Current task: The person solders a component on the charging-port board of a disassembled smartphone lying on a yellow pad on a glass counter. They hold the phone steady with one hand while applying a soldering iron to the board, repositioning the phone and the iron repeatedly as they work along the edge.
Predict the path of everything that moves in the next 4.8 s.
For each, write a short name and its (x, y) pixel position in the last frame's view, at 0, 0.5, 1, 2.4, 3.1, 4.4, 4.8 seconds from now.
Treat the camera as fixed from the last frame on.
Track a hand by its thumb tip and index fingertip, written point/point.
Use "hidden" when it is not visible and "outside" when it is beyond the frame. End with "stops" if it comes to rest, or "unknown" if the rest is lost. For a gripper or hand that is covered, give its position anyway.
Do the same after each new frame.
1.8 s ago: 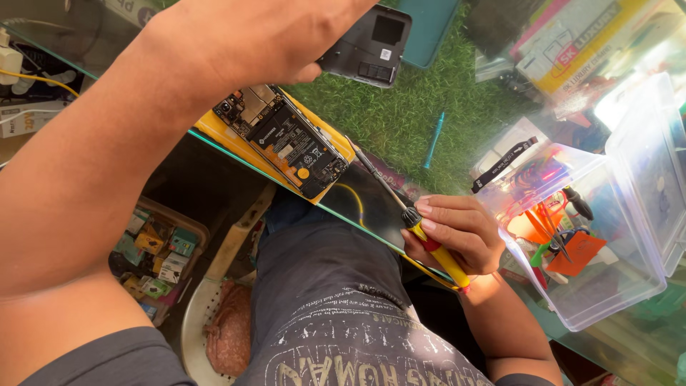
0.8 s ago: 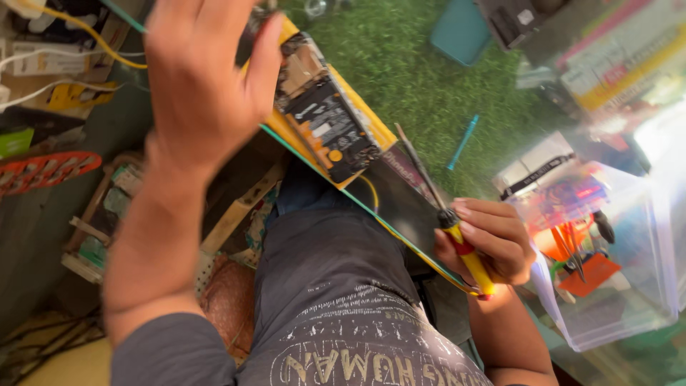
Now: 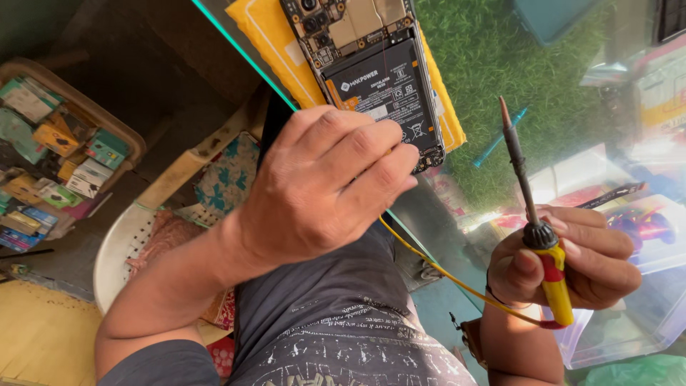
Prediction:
opened smartphone with exposed battery: (367, 70) (365, 71) (367, 54) (365, 50) (366, 50) hidden (399, 80)
yellow and red soldering iron: (538, 231) (536, 231) (537, 231) (529, 231) (528, 226) stops
left hand: (407, 179)/(412, 148) (409, 172)/(413, 149) (386, 167)/(387, 144) (374, 144)/(380, 121) (377, 159)/(382, 127) unknown
right hand: (531, 255)/(576, 248) (527, 259)/(573, 251) (527, 254)/(575, 247) (523, 239)/(564, 240) (521, 244)/(560, 240) (511, 245)/(562, 237) (513, 244)/(562, 237)

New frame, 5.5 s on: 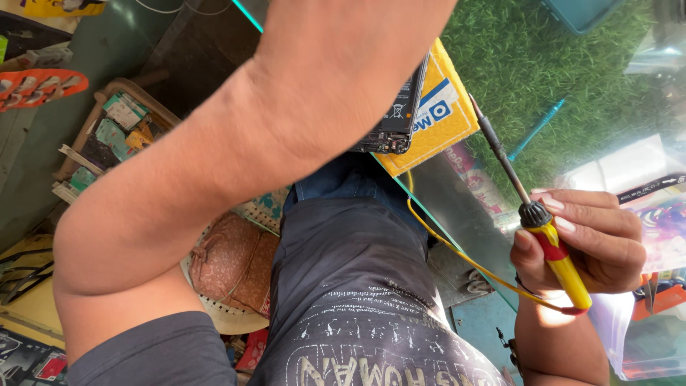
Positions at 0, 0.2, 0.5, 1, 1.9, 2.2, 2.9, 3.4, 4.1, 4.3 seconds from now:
yellow and red soldering iron: (534, 212) (534, 212) (531, 213) (532, 212) (544, 206) (576, 127) (546, 24) (548, 21) outside outside
right hand: (519, 227)/(571, 222) (518, 228)/(570, 224) (519, 228)/(571, 224) (519, 228)/(573, 224) (540, 228)/(585, 221) (564, 158)/(622, 148) (528, 44)/(601, 33) (535, 43)/(603, 32) outside outside

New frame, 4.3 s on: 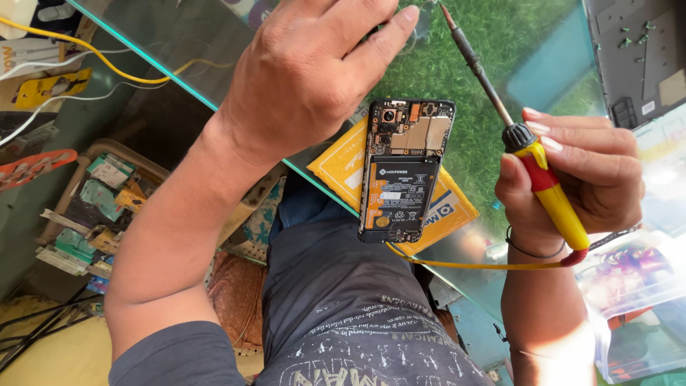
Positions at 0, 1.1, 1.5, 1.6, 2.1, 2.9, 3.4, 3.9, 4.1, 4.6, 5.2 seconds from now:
yellow and red soldering iron: (517, 136) (508, 129) (507, 130) (507, 130) (502, 129) (506, 129) (501, 130) (503, 131) (501, 132) (500, 132) (506, 134)
small coil of solder wire: (413, 16) (421, 1) outside outside outside outside stops
right hand: (503, 155)/(555, 146) (497, 147)/(544, 141) (490, 147)/(538, 142) (490, 147)/(538, 142) (484, 144)/(533, 141) (487, 145)/(538, 142) (486, 145)/(528, 143) (487, 148)/(529, 147) (487, 148)/(529, 148) (485, 144)/(524, 146) (487, 149)/(531, 149)

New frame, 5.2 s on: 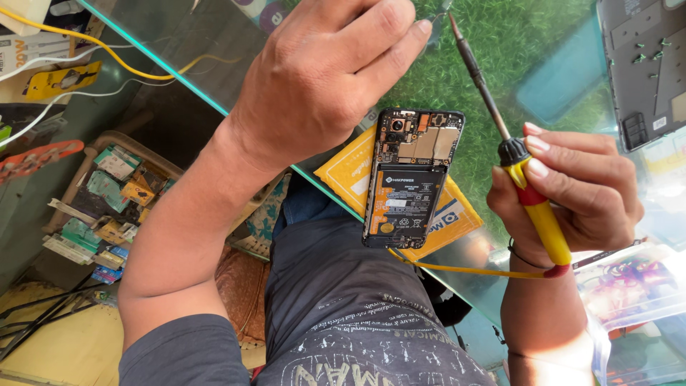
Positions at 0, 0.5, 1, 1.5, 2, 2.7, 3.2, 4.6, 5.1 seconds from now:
right hand: (493, 165)/(536, 168) (491, 166)/(534, 168) (491, 167)/(532, 168) (492, 166)/(534, 168) (493, 165)/(535, 167) (489, 162)/(527, 168) (494, 160)/(532, 164) (484, 165)/(522, 169) (489, 166)/(527, 170)

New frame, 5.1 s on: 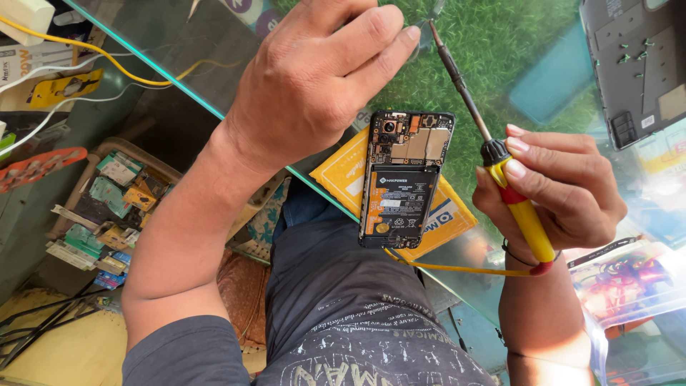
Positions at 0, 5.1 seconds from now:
yellow and red soldering iron: (493, 151) (539, 266)
right hand: (479, 164)/(516, 166) (517, 256)/(554, 273)

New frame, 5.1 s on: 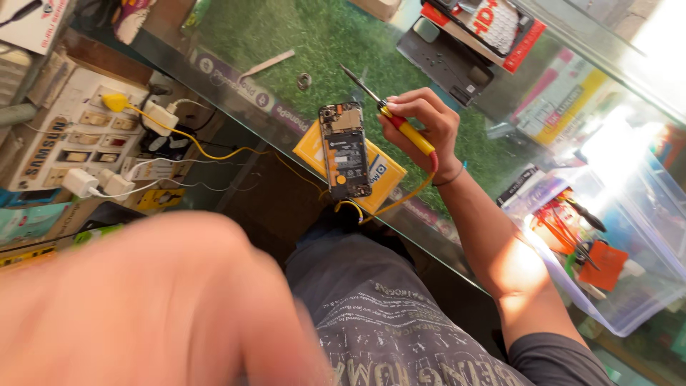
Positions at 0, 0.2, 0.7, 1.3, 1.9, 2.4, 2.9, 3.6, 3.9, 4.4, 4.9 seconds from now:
yellow and red soldering iron: (390, 114) (385, 111) (380, 106) (377, 105) (375, 108) (374, 107) (374, 108) (372, 106) (374, 106) stops
left hand: (247, 259)/(201, 289) (301, 69)/(292, 54) (325, 73)/(320, 65) (325, 65)/(322, 64) (322, 58)/(325, 64) stops
right hand: (383, 118)/(391, 107) (379, 116)/(386, 104) (376, 110)/(384, 100) (372, 110)/(380, 100) (372, 114)/(377, 102) (370, 113)/(376, 102) (370, 113)/(378, 102) (370, 110)/(379, 103) stops

